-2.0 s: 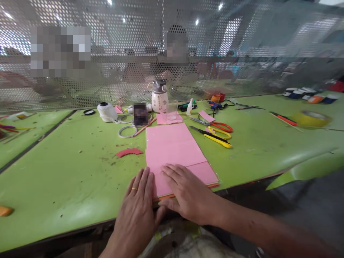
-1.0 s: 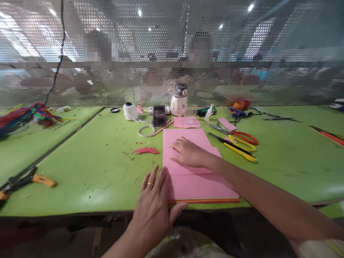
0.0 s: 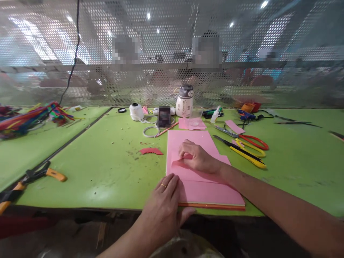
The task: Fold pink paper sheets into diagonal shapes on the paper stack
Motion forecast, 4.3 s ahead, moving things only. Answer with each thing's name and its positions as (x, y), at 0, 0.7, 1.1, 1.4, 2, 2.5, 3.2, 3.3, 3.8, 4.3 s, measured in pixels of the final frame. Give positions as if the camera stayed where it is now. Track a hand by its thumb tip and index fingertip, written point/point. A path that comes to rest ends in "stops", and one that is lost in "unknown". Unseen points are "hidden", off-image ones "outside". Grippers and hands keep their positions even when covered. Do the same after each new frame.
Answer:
pink paper piece: (199, 173) (202, 178) (205, 178) (206, 178) (216, 193) (224, 196) (229, 200) (235, 204) (285, 233) (259, 213)
pink paper sheet: (196, 159) (192, 163) (191, 164) (192, 164) (196, 169) (200, 170) (198, 170) (199, 171) (207, 171) (204, 172)
left hand: (195, 209)/(183, 182) (179, 172)/(186, 166) (179, 172)/(185, 163) (179, 174)/(185, 162) (177, 173)/(184, 162) (177, 172)/(184, 162) (193, 172)/(205, 166) (194, 172)/(205, 165) (191, 171)/(207, 167) (204, 175)/(214, 176)
right hand: (180, 159)/(183, 161) (193, 183)/(182, 183) (197, 192)/(183, 190) (201, 195)/(185, 193) (225, 214)/(206, 212) (241, 213)/(224, 206) (234, 198)/(215, 191) (242, 204)/(220, 196) (293, 240)/(268, 226) (261, 202)/(241, 195)

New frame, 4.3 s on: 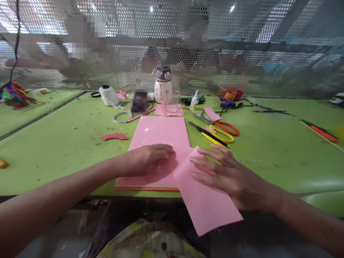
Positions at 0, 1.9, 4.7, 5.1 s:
pink paper piece: (206, 193) (263, 133) (170, 110) (166, 108)
clear plastic cup: (172, 102) (172, 102) (167, 92) (171, 101)
left hand: (163, 159)/(175, 160) (165, 167)/(174, 161) (164, 107)/(163, 104) (156, 102)/(156, 94)
right hand: (211, 183)/(193, 177) (228, 134)/(226, 129) (163, 87)/(167, 77) (169, 98)/(175, 81)

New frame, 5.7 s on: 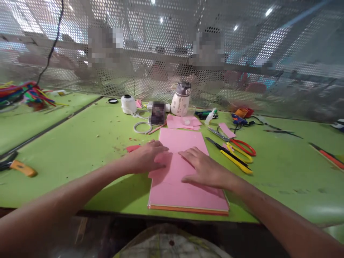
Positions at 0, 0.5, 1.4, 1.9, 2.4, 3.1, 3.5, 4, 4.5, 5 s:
pink paper piece: (177, 171) (192, 194) (181, 175) (184, 170) (191, 164) (180, 167) (184, 165) (194, 169) (197, 171) (197, 171)
pink paper sheet: (176, 162) (186, 182) (179, 165) (182, 160) (190, 155) (179, 158) (179, 156) (176, 156) (178, 157) (178, 158)
left hand: (164, 162)/(167, 150) (189, 205)/(183, 178) (147, 167)/(174, 157) (165, 161)/(164, 149) (168, 148)/(170, 152) (164, 163)/(167, 159) (163, 165)/(164, 170) (164, 162)/(168, 162) (166, 167)/(172, 154) (166, 166)/(171, 156)
right hand: (181, 181)/(178, 155) (201, 167)/(195, 154) (201, 160)/(199, 149) (210, 150)/(209, 154) (214, 163)/(212, 158) (190, 163)/(188, 169) (178, 164)/(173, 162) (181, 182)/(173, 187) (184, 185)/(171, 184) (185, 190)/(173, 189)

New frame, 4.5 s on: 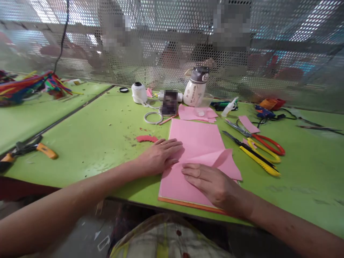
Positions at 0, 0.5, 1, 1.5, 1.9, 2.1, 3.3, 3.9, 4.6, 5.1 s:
pink paper piece: (210, 166) (211, 165) (218, 169) (220, 174) (209, 184) (215, 188) (232, 205) (226, 211) (223, 189) hidden
pink paper sheet: (189, 150) (190, 151) (190, 155) (193, 156) (190, 157) (189, 157) (191, 157) (179, 155) (178, 155) (183, 158)
left hand: (177, 160)/(184, 147) (177, 158)/(183, 149) (178, 159)/(183, 149) (204, 158)/(209, 157) (199, 163)/(207, 155) (197, 164)/(208, 154) (198, 159)/(211, 157) (198, 167)/(210, 162) (200, 166)/(209, 162) (204, 165)/(213, 161)
right hand: (197, 181)/(183, 178) (199, 186)/(184, 184) (211, 204)/(197, 201) (216, 207)/(208, 209) (218, 181)/(203, 172) (224, 190)/(207, 182) (237, 202)/(220, 191) (225, 193)/(212, 189) (224, 208)/(209, 185) unknown

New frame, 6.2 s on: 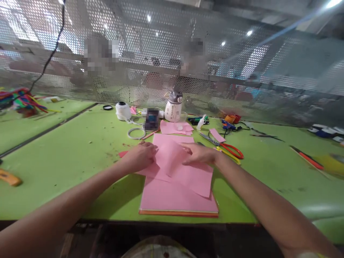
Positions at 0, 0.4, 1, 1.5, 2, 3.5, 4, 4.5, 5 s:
pink paper piece: (184, 165) (186, 164) (204, 142) (197, 138) (185, 144) (176, 146) (174, 140) (185, 132) (178, 135)
pink paper sheet: (153, 166) (159, 165) (173, 157) (170, 156) (164, 157) (166, 172) (163, 163) (168, 159) (174, 168)
left hand: (152, 156)/(158, 150) (153, 153)/(155, 146) (157, 147)/(153, 151) (154, 151)/(156, 140) (154, 152)/(159, 146) (154, 153)/(145, 156) (153, 145)/(146, 153) (156, 152)/(154, 153) (156, 159)/(159, 161)
right hand: (182, 164)/(172, 143) (183, 165)/(175, 144) (206, 146)/(200, 134) (200, 139)/(195, 129) (188, 143)/(184, 129) (192, 143)/(190, 134) (190, 143)/(189, 136) (198, 137)/(200, 131) (191, 132)/(192, 131)

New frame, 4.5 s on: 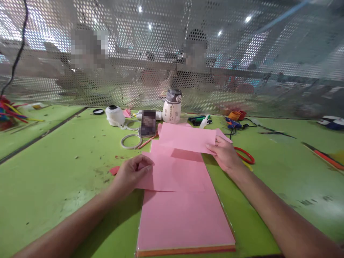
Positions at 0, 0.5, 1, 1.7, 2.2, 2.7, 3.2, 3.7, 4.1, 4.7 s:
pink paper piece: (187, 139) (179, 140) (178, 142) (181, 142) (180, 133) (176, 134) stops
pink paper sheet: (169, 173) (177, 186) (177, 187) (174, 188) (174, 188) (174, 188) (181, 195) (185, 190) (178, 185) (179, 184)
clear plastic cup: (180, 124) (180, 124) (180, 124) (181, 124) (188, 118) (179, 126) stops
left hand: (154, 167)/(151, 166) (155, 175)/(158, 177) (155, 175)/(159, 175) (182, 154)/(182, 151) (178, 141)/(177, 136) (172, 143)/(169, 141) (172, 205)/(177, 199) (174, 208)/(178, 204) (175, 213)/(183, 204) (180, 216)/(191, 204)
right hand: (203, 144)/(204, 135) (193, 135)/(194, 134) (200, 141)/(198, 137) (175, 123)/(186, 106) (184, 115)/(195, 100) (175, 125)/(184, 108) (207, 217)/(187, 195) (206, 191)/(200, 197) (188, 174)/(188, 177) (186, 170)/(181, 164)

